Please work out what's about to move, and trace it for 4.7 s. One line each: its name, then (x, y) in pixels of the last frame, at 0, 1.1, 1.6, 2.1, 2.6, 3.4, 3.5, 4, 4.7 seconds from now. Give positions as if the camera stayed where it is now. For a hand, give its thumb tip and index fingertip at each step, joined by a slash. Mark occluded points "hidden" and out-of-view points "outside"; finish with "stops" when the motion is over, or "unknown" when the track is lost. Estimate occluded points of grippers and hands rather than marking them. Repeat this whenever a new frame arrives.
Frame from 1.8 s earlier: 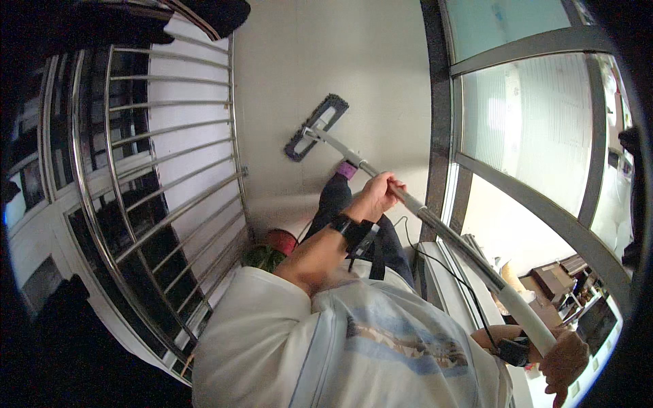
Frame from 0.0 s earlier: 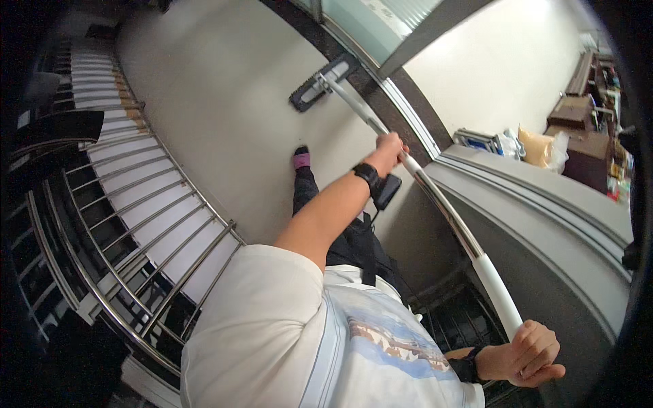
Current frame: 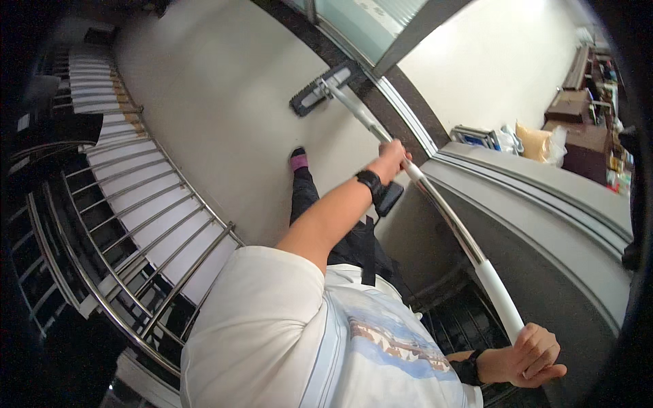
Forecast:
flat mop with long metal handle: (413, 171) (243, 130) (271, 163) (385, 87) (239, 98) (233, 185) (254, 188) (265, 219) (275, 222)
left hand: (398, 144)/(401, 148) (258, 121)/(261, 121) (278, 153)/(285, 152) (378, 84)/(384, 83) (245, 91)/(250, 90) (256, 165)/(259, 167) (277, 165)/(282, 166) (272, 191)/(274, 193) (278, 186)/(281, 188)
right hand: (566, 368)/(527, 376) (471, 13)/(469, 60) (495, 3)/(529, 55) unknown

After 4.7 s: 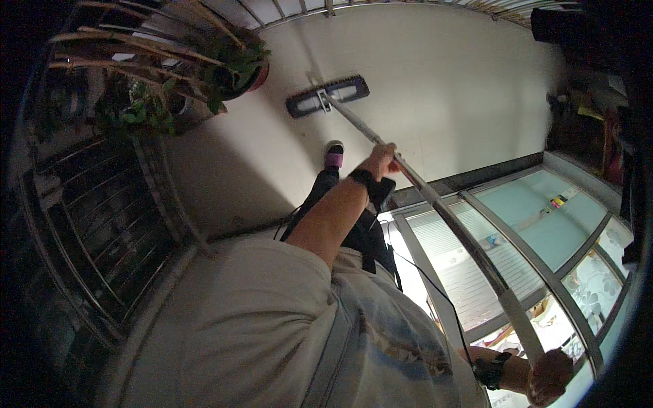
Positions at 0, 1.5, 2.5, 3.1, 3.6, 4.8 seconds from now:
flat mop with long metal handle: (408, 171) (352, 168) (221, 217) (339, 250) (372, 300) (394, 338)
left hand: (397, 146)/(395, 148) (332, 141)/(335, 144) (225, 198)/(230, 197) (335, 199)/(354, 206) (373, 254)/(366, 247) (374, 268)/(375, 277)
right hand: (572, 342)/(563, 358) (551, 249)/(549, 241) (282, 216)/(298, 220) outside/(503, 399) outside outside

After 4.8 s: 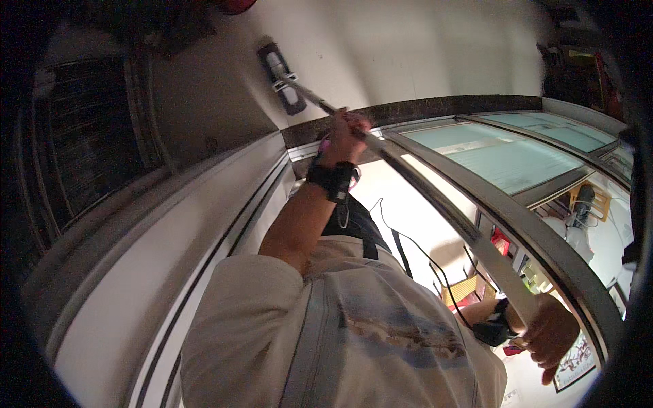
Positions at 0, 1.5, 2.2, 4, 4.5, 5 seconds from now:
flat mop with long metal handle: (374, 143) (484, 120) (437, 133) (382, 163) (408, 168) (451, 283)
left hand: (343, 107)/(344, 117) (465, 112)/(463, 113) (422, 114)/(419, 119) (398, 107)/(391, 104) (402, 168)/(399, 162) (430, 214)/(431, 220)
right hand: (541, 385)/(535, 363) (565, 358)/(546, 353) (554, 351)/(535, 352) (550, 388)/(532, 365) unknown

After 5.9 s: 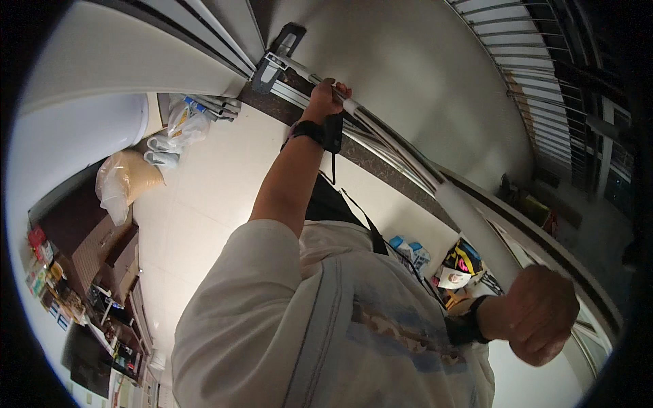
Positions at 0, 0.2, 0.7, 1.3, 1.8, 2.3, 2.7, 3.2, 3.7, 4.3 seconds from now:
flat mop with long metal handle: (351, 106) (374, 120) (384, 198) (416, 165) (408, 153) (447, 113) (443, 96) (411, 83) (373, 2) (374, 21)
left hand: (333, 80)/(334, 84) (354, 101)/(356, 106) (349, 168)/(350, 169) (391, 121)/(389, 126) (386, 139)/(388, 141) (417, 107)/(418, 113) (434, 116)/(426, 113) (406, 93)/(401, 92) (369, 29)/(368, 21) (370, 41)/(367, 46)
right hand: (560, 341)/(535, 344) (582, 344)/(559, 350) (557, 345)/(564, 332) (509, 393)/(496, 382) (569, 372)/(573, 357) unknown

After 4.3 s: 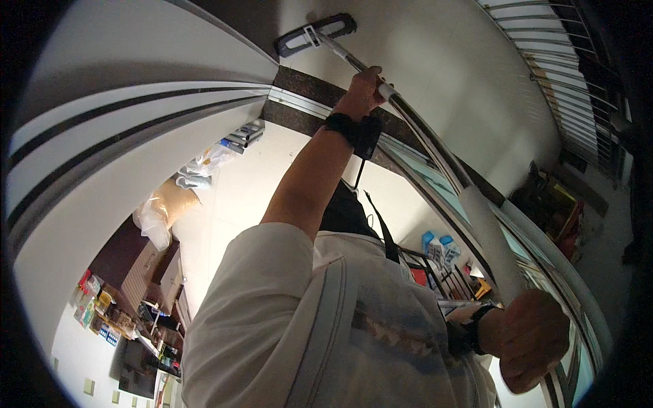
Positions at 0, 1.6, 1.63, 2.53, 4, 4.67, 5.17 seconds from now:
flat mop with long metal handle: (387, 91) (387, 316) (387, 315) (361, 133) (420, 195) (395, 166) (441, 148)
left hand: (386, 74)/(383, 74) (370, 235)/(369, 242) (372, 230)/(371, 236) (349, 110)/(349, 101) (412, 169)/(411, 175) (382, 141)/(382, 143) (432, 134)/(431, 140)
right hand: (546, 375)/(525, 355) outside outside (451, 341)/(439, 329) (489, 395)/(471, 403) (449, 364)/(430, 372) (480, 354)/(465, 362)

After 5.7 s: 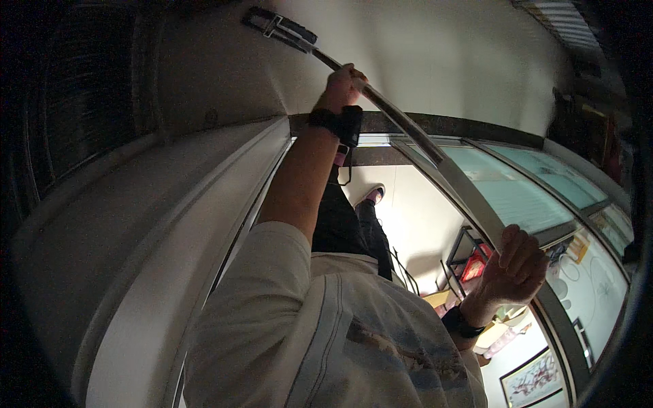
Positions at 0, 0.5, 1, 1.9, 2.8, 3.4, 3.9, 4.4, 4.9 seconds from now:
flat mop with long metal handle: (364, 89) (366, 125) (424, 228) (419, 315) (426, 326) (470, 324) (485, 303) (514, 294) (548, 275)
left hand: (351, 66)/(357, 68) (353, 89)/(354, 93) (408, 162)/(406, 167) (406, 269)/(407, 269) (414, 270)/(417, 271) (450, 280)/(449, 284) (464, 262)/(464, 265) (496, 259)/(496, 262) (530, 248)/(531, 250)
right hand: (541, 263)/(523, 279) (540, 374)/(536, 368) (528, 396)/(526, 386) (532, 383)/(528, 382) (473, 392)/(475, 386) (509, 380)/(508, 374) (524, 364)/(519, 363) (526, 365)/(519, 367) (551, 343)/(544, 344)

